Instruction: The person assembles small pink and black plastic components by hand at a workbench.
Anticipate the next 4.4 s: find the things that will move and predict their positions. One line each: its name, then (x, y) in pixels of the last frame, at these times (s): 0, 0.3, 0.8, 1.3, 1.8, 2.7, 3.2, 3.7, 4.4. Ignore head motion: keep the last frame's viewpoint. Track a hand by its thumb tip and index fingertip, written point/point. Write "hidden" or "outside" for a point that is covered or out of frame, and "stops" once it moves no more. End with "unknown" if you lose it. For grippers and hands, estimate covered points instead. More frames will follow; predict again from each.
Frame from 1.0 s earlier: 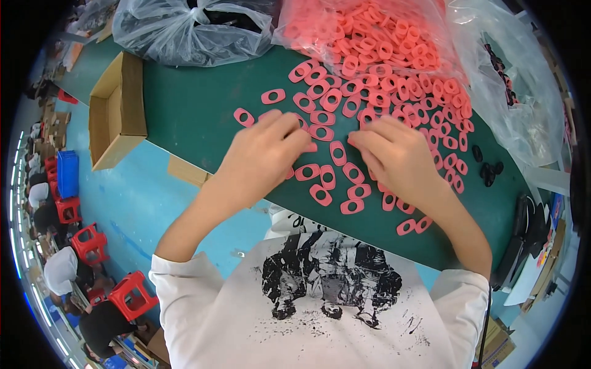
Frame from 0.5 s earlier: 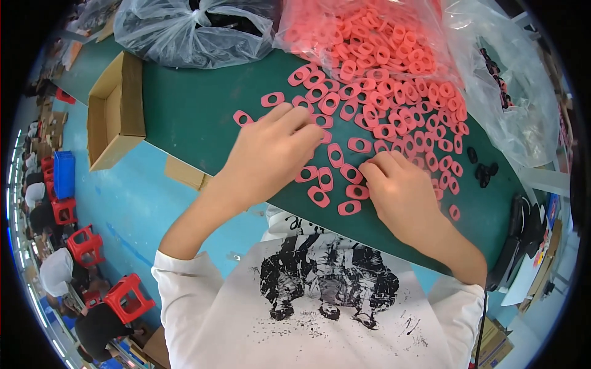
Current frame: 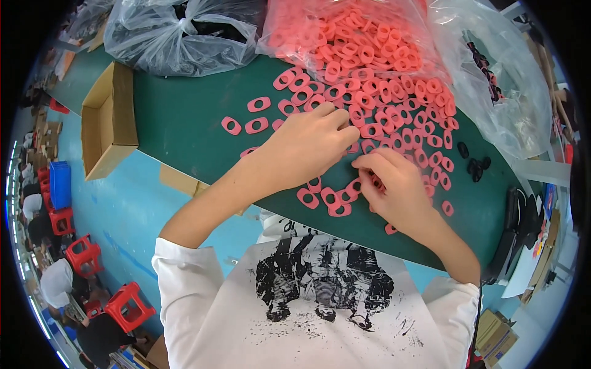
pink oval plastic frame: (356, 186) (352, 186) (351, 176) (372, 182) (362, 181) hidden hidden hidden hidden
pink oval plastic frame: (325, 158) (325, 158) (324, 155) (330, 174) hidden hidden hidden hidden hidden
left hand: (338, 152)/(343, 140) (325, 160)/(332, 146) (322, 198)/(334, 187) (311, 184)/(317, 177) (346, 166)/(363, 155) (336, 176)/(345, 164) (341, 179)/(350, 167) (358, 149)/(361, 144) (364, 138)/(364, 128)
right hand: (364, 176)/(358, 164) (364, 180)/(361, 174) (362, 185)/(359, 176) (418, 201)/(420, 194) (371, 192)/(372, 185) (393, 206)/(389, 193) (392, 207)/(385, 190) (408, 171)/(413, 159) (414, 164)/(416, 159)

